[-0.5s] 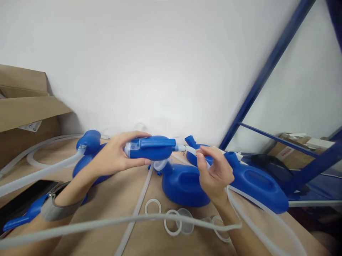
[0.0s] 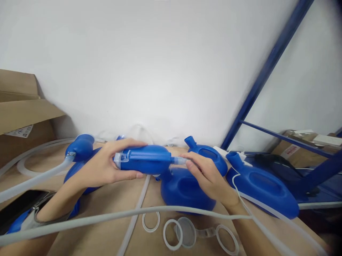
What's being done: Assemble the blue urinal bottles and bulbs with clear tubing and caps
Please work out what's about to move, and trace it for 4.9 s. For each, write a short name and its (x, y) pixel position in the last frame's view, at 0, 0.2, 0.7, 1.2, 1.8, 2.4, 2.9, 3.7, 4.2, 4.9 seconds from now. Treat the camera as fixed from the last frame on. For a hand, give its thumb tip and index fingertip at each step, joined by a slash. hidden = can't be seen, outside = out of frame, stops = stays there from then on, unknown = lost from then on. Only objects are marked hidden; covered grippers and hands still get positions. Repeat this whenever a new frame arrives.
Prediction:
blue bulb with handle and cap: (146, 160) (151, 161) (160, 169) (158, 170) (155, 172) (159, 177) (161, 173) (169, 180) (146, 148) (146, 157)
clear corrugated tubing: (259, 224) (247, 217) (246, 214) (249, 219) (244, 218) (244, 214) (245, 217) (248, 218) (223, 197) (230, 199)
left hand: (145, 174)/(146, 146) (146, 174)/(150, 148) (142, 170)/(162, 164) unknown
right hand: (186, 159)/(178, 158) (190, 152)/(189, 167) (190, 153)/(199, 174) (191, 157)/(196, 178) (189, 162)/(189, 178) (195, 166)/(193, 181) (195, 161)/(192, 177) (192, 152)/(199, 175) (174, 174)/(168, 172) (183, 152)/(176, 160)

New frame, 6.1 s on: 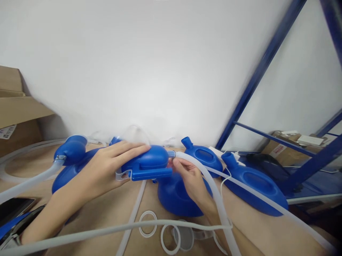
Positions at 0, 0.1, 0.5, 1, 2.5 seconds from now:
left hand: (136, 166)/(150, 148) (135, 166)/(151, 149) (136, 167)/(152, 149) (138, 168)/(152, 150) (149, 179)/(148, 146)

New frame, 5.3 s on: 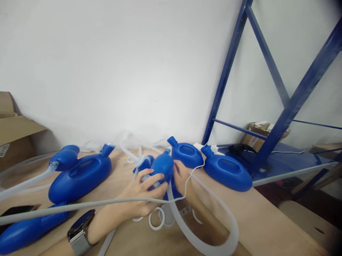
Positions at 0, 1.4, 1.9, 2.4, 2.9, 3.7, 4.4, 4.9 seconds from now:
blue bulb with handle and cap: (162, 168) (163, 159) (148, 153) (138, 142) stops
clear corrugated tubing: (206, 249) (167, 238) (117, 215) stops
blue urinal bottle: (172, 191) (174, 185) (156, 183) (152, 174) (144, 170) (138, 163) stops
clear cap with tethered ring: (131, 160) (131, 160) (131, 160) (131, 160) (131, 160) (116, 153) stops
left hand: (161, 192)/(165, 194) (169, 189)/(165, 169) (160, 177)/(154, 165) (152, 173)/(150, 164) (146, 162)/(143, 155) (129, 161)/(127, 157) (120, 157)/(118, 154) (117, 160)/(116, 155)
right hand: (173, 163)/(167, 161) (177, 165)/(176, 159) (159, 189)/(157, 171) (158, 190)/(156, 174) (156, 191)/(156, 173) (160, 184)/(158, 181) (157, 188)/(155, 189) (157, 189)/(155, 195)

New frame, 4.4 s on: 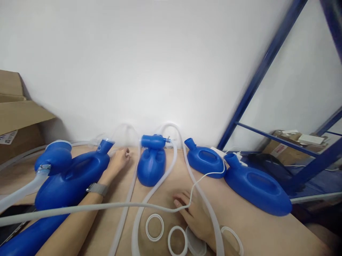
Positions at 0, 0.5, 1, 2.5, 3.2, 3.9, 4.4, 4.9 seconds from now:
clear cap with tethered ring: (127, 152) (126, 154) (125, 180) (115, 191) stops
blue bulb with handle: hidden hidden hidden hidden (129, 141) (180, 208) (166, 208) (189, 187)
left hand: (131, 155)/(128, 151) (127, 158)/(126, 152) (135, 175)/(133, 174) unknown
right hand: (176, 200)/(171, 200) (175, 201)/(171, 207) (175, 202)/(171, 207) (174, 203)/(171, 206) (175, 199)/(172, 201) (189, 204)/(188, 183) (175, 248)/(176, 191) (197, 198)/(201, 176)

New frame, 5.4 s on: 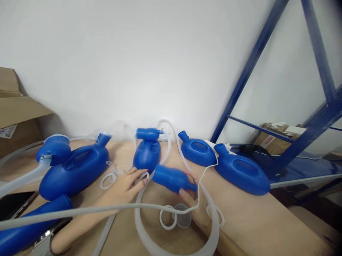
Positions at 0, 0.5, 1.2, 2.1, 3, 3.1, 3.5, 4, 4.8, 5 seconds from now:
blue bulb with handle: (173, 179) (170, 185) (169, 188) (167, 195) (169, 195) (168, 195) (168, 197) (169, 198) (168, 197) (165, 193)
white plastic ring: (144, 178) (151, 173) (151, 182) (150, 190) (152, 191) (151, 191) (151, 192) (151, 193) (150, 193) (149, 186)
left hand: (146, 179)/(149, 173) (150, 175)/(143, 178) (151, 188)/(155, 171) (147, 203)/(157, 178) (146, 205)/(157, 180) (146, 205)/(158, 180) (145, 206)/(158, 178) (143, 197)/(162, 186) (144, 205)/(157, 178) (147, 202)/(152, 170)
right hand: (180, 188)/(184, 173) (178, 196)/(177, 176) (181, 192)/(175, 177) (172, 201)/(168, 181) (175, 193)/(169, 181) (175, 192)/(168, 181) (175, 188)/(166, 186) (177, 185)/(166, 189) (177, 188)/(168, 184) (175, 193)/(169, 181)

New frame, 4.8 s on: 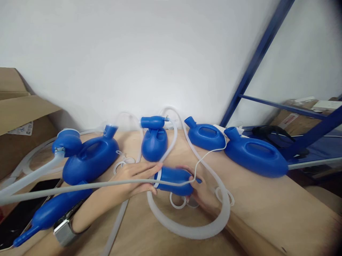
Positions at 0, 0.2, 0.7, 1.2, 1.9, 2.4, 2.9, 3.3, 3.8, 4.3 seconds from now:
blue bulb with handle: (176, 181) (173, 177) (172, 166) (163, 151) (165, 155) (162, 163) (173, 181) (170, 175) (171, 178) (163, 175)
white plastic ring: (158, 178) (157, 171) (156, 164) (146, 152) (151, 158) (150, 162) (155, 176) (155, 177) (154, 181) (147, 167)
left hand: (154, 188)/(164, 164) (156, 186)/(158, 157) (161, 175)/(158, 155) (151, 157)/(149, 146) (156, 170)/(153, 148) (155, 169)/(152, 153) (158, 185)/(160, 168) (158, 181)/(159, 177) (156, 190)/(159, 177) (147, 172)/(150, 159)
right hand: (185, 173)/(176, 169) (182, 177)/(177, 166) (177, 174)/(180, 156) (164, 161)/(170, 141) (166, 161)/(169, 145) (178, 144)/(171, 143) (197, 136)/(208, 125) (202, 135)/(212, 127) (211, 129)/(215, 127) (215, 121)/(217, 113)

